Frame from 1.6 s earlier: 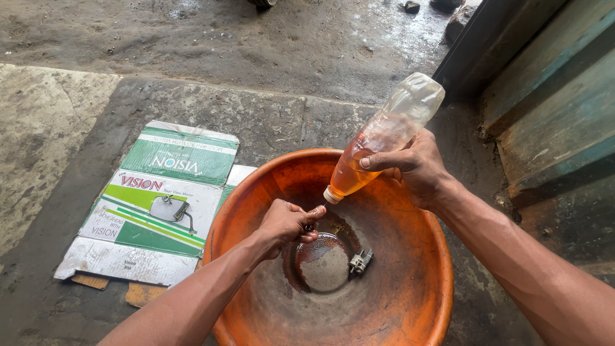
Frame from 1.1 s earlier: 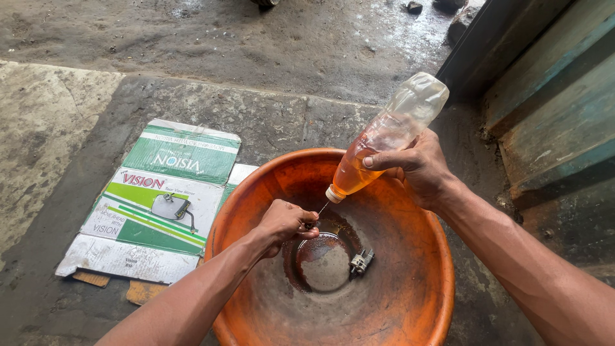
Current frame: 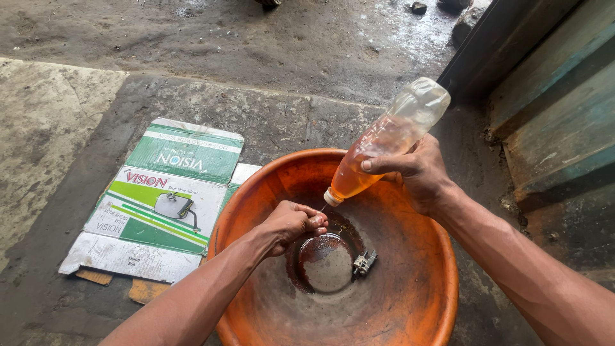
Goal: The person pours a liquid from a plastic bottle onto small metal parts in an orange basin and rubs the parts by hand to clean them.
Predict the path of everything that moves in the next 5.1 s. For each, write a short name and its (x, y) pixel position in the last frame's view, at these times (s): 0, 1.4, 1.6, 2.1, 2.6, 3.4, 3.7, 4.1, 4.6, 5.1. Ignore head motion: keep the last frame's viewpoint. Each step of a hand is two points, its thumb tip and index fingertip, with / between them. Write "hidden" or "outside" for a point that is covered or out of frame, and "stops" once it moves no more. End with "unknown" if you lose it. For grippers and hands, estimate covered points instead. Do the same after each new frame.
clear plastic bottle of orange liquid: (388, 140) (392, 134) (392, 135) (393, 134) (393, 134) (391, 135) (391, 136) (396, 139) (416, 158) (424, 162)
small metal screws: (316, 223) (315, 213) (314, 221) (312, 217) (308, 222) (310, 221) (312, 217) (323, 210) (312, 210) (318, 217)
left hand: (322, 214)/(325, 219) (314, 204)/(320, 211) (319, 211)/(319, 215) (310, 207)/(319, 215) (312, 210)/(313, 219) (311, 188)/(314, 215) (321, 198)/(318, 215) (333, 196)/(333, 204) (321, 195)/(317, 209) (325, 199)/(324, 216)
right hand: (368, 166)/(375, 125) (370, 162)/(380, 123) (371, 160)/(382, 121) (371, 159)/(380, 127) (372, 160)/(382, 122) (372, 161)/(377, 123) (372, 162)/(377, 123) (404, 127)/(395, 134) (427, 148)/(400, 161) (444, 153)/(420, 174)

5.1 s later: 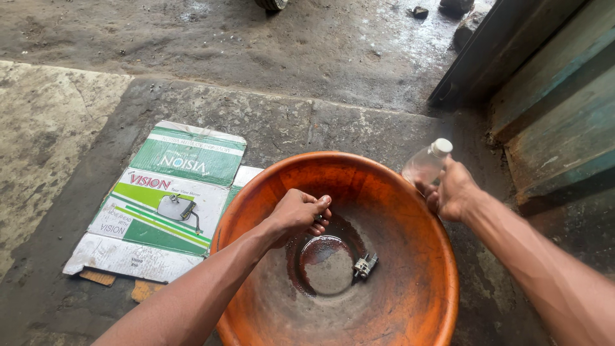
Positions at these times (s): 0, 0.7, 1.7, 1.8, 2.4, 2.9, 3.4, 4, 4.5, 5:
small metal screws: (319, 218) (316, 224) (187, 199) (186, 198) (193, 205) (200, 212) stops
black and silver metal part: (365, 266) (365, 266) (365, 266) (365, 266) (357, 263) (360, 263) (325, 235) (287, 233) (305, 237) (308, 240)
left hand: (327, 200)/(326, 218) (314, 218)/(325, 209) (182, 206)/(183, 186) (180, 207)/(183, 187) (211, 176)/(211, 169) (293, 199)/(291, 199) (329, 235)/(330, 238) (290, 216)/(296, 226) (310, 205)/(315, 228) (302, 191)/(323, 227)
right hand: (446, 155)/(422, 176) (372, 208)/(376, 208) (339, 230)/(338, 226) (339, 235)/(339, 230) (359, 265)/(355, 248) (374, 263)/(354, 254) (326, 247)/(335, 231) (334, 246)/(300, 231) (331, 249)/(314, 221) (341, 262)/(311, 217)

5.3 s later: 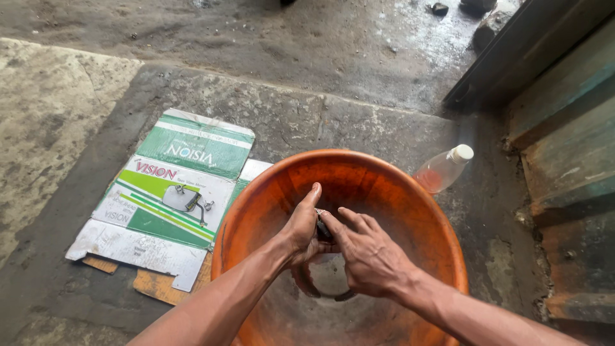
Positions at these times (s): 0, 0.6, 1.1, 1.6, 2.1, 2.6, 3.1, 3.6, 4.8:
black and silver metal part: (323, 229) (330, 218) (327, 213) (320, 219) (318, 219) (323, 217) (320, 219) (327, 216) (314, 217)
left hand: (313, 183)/(348, 219) (321, 203)/(333, 209) (323, 197)/(327, 203) (319, 205)/(318, 208) (313, 209)/(312, 207) (314, 214)/(317, 206) (314, 205)/(322, 207) (321, 204)/(324, 215) (306, 211)/(310, 216)
right hand: (354, 254)/(327, 208) (346, 249)/(341, 194) (361, 233)/(340, 195) (364, 262)/(333, 228) (351, 275)/(321, 238) (351, 235)/(335, 207) (345, 237)/(322, 209) (340, 239)/(332, 204) (330, 249)/(317, 211)

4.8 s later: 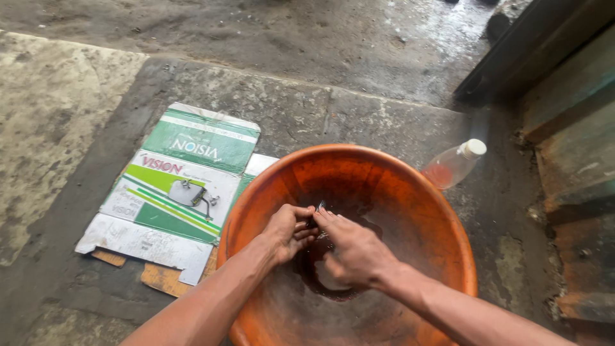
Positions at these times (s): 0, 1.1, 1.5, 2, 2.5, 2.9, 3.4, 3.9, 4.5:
black and silver metal part: (317, 215) (322, 210) (320, 214) (323, 213) (324, 220) (325, 214) (324, 209) (304, 212) (314, 218)
left hand: (309, 209)/(314, 214) (311, 203)/(321, 213) (316, 195)/(328, 209) (316, 206)/(329, 212) (316, 204)/(331, 212) (318, 207)/(327, 211) (315, 205)/(327, 209) (296, 197)/(301, 205) (314, 206)/(316, 215)
right hand: (334, 248)/(320, 210) (350, 250)/(322, 214) (351, 238)/(328, 198) (358, 232)/(334, 198) (353, 239)/(330, 201) (354, 243)/(330, 213) (366, 241)/(348, 203) (312, 273)/(320, 225) (348, 246)/(321, 202)

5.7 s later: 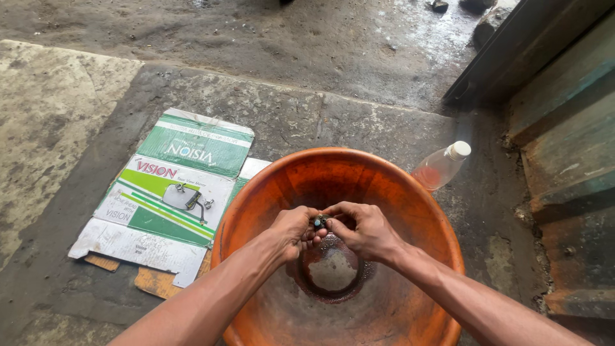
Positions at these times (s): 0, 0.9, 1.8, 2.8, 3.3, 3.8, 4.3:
black and silver metal part: (318, 223) (321, 223) (314, 218) (321, 226) (321, 232) (323, 235) (323, 242)
left hand: (317, 211)/(323, 219) (317, 209)/(324, 217) (311, 217)/(318, 211) (316, 221)/(323, 217) (321, 223)/(324, 217) (320, 230)/(323, 225) (328, 230)/(330, 229)
right hand: (328, 220)/(324, 212) (330, 225)/(321, 213) (341, 230)/(331, 215) (325, 234)/(324, 218) (330, 229)/(326, 219) (327, 224)/(324, 226) (335, 230)/(336, 235)

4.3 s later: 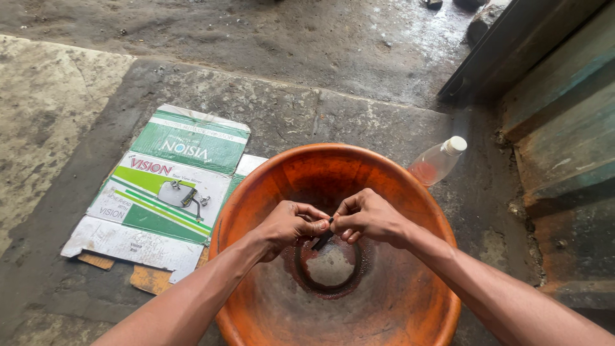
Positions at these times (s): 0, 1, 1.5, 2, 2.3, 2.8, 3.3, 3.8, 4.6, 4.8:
clear plastic bottle of orange liquid: (437, 161) (437, 161) (437, 161) (437, 161) (437, 161) (437, 161) (437, 161) (437, 161) (452, 149) (455, 127)
black and silver metal part: (324, 236) (306, 229) (313, 211) (334, 224) (333, 221) (330, 211) (321, 209) (331, 205) stops
left hand: (329, 224)/(330, 223) (304, 216)/(308, 212) (314, 197)/(319, 202) (321, 195)/(323, 204) (323, 209)/(330, 205) (330, 202)/(328, 193) (326, 200)/(328, 195) (329, 184)/(333, 193) (334, 211)/(336, 197) (335, 214)/(338, 200)
right hand: (335, 225)/(336, 229) (321, 246)/(312, 213) (324, 241)/(315, 214) (326, 213)/(327, 204) (335, 203)/(333, 205) (335, 196)/(340, 201) (377, 183)/(361, 181) (467, 94)/(465, 111) (449, 136)/(442, 149) (463, 116)/(443, 123)

